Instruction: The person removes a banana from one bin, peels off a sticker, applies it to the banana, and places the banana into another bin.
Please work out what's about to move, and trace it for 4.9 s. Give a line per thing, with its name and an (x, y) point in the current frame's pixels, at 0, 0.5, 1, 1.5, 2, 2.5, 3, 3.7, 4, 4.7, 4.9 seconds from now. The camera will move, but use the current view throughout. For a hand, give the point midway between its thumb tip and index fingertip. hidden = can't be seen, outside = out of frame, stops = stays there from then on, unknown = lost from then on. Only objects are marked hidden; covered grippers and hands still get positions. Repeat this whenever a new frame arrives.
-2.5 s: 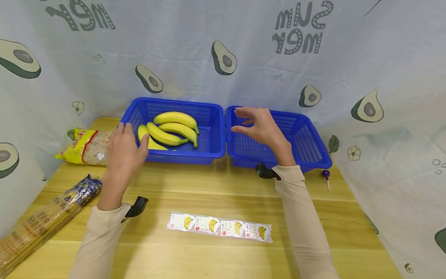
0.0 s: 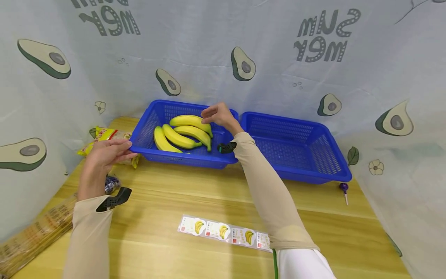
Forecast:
yellow banana: (191, 120) (191, 120) (191, 125) (191, 124) (192, 119) (196, 114) (198, 116) (205, 129) (209, 135) (224, 150) (227, 153)
right hand: (208, 117) (210, 121) (210, 128) (209, 125) (209, 117) (216, 110) (221, 112) (229, 125) (234, 131) (251, 147) (254, 153)

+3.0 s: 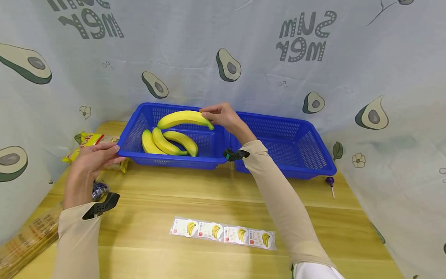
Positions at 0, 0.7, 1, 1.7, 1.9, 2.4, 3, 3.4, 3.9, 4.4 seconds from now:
yellow banana: (185, 117) (192, 129) (196, 135) (211, 149) (214, 153) (219, 164) (217, 174) (218, 176) (220, 180) (220, 186)
right hand: (208, 113) (216, 125) (222, 131) (238, 146) (242, 151) (247, 163) (245, 172) (245, 174) (245, 178) (246, 185)

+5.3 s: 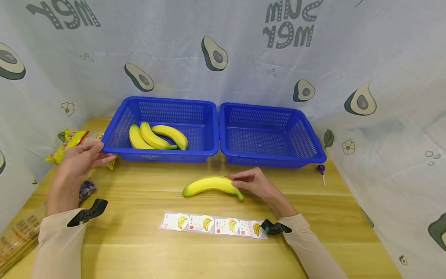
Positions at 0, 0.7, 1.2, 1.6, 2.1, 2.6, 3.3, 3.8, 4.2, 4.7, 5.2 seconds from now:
white banana sticker: (252, 229) (252, 229) (252, 229) (252, 229) (252, 229) (250, 239) (242, 236) (234, 228) (238, 217) (236, 215) (234, 215)
sticker backing strip: (214, 226) (214, 226) (214, 226) (214, 226) (214, 226) (212, 231) (202, 232) (197, 220) stops
left hand: (111, 143) (140, 158) (194, 190) (234, 221) (244, 232) (240, 235) (231, 233) (229, 225) (232, 217) stops
right hand: (238, 182) (238, 181) (238, 180) (239, 182) (238, 183) (238, 183) (240, 178) (239, 178) (234, 206) (234, 212) (236, 212)

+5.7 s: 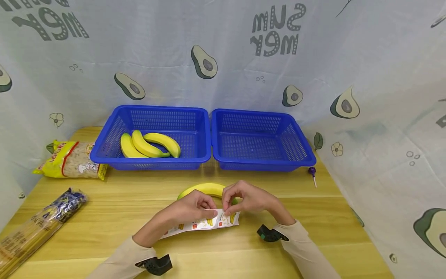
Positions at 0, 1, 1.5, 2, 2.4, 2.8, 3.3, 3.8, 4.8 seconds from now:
white banana sticker: (229, 219) (230, 207) (228, 202) (219, 196) (213, 190) (210, 189) stops
sticker backing strip: (194, 225) (196, 234) stops
left hand: (224, 218) (229, 228) (224, 207) (215, 197) (210, 191) stops
right hand: (232, 216) (234, 203) (231, 197) (225, 192) (227, 185) (225, 184) (223, 183) (222, 183) (221, 191)

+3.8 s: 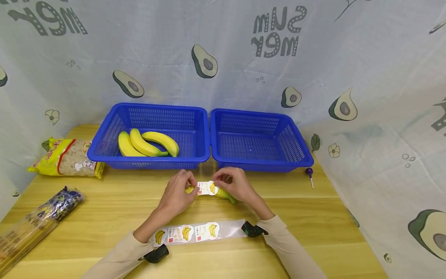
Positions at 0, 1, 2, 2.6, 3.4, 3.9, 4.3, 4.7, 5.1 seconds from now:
yellow banana: (206, 188) (207, 188) (212, 198) (219, 198) (240, 160) (234, 135) (234, 129) (233, 128) (231, 134)
white banana sticker: (208, 188) (207, 188) (212, 199) (219, 200) (240, 161) (235, 135) (235, 129) (233, 127) (232, 134)
left hand: (204, 191) (206, 191) (209, 196) (214, 193) (224, 172) (225, 161) stops
right hand: (221, 183) (220, 191) (218, 189) (223, 191) (250, 153) (245, 127) (244, 121) (243, 123) (241, 129)

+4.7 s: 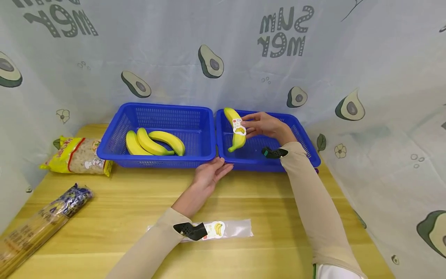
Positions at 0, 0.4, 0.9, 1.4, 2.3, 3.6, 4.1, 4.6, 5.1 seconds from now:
yellow banana: (238, 128) (237, 134) (235, 140) stops
white banana sticker: (239, 127) (237, 133) (235, 140) stops
left hand: (230, 161) (230, 160) (230, 160) (230, 160) (230, 160) (236, 175) (220, 177) (185, 171) (155, 163)
right hand: (249, 123) (247, 128) (245, 135) (244, 138) (243, 139) (243, 125) (237, 116) (218, 107) (195, 106)

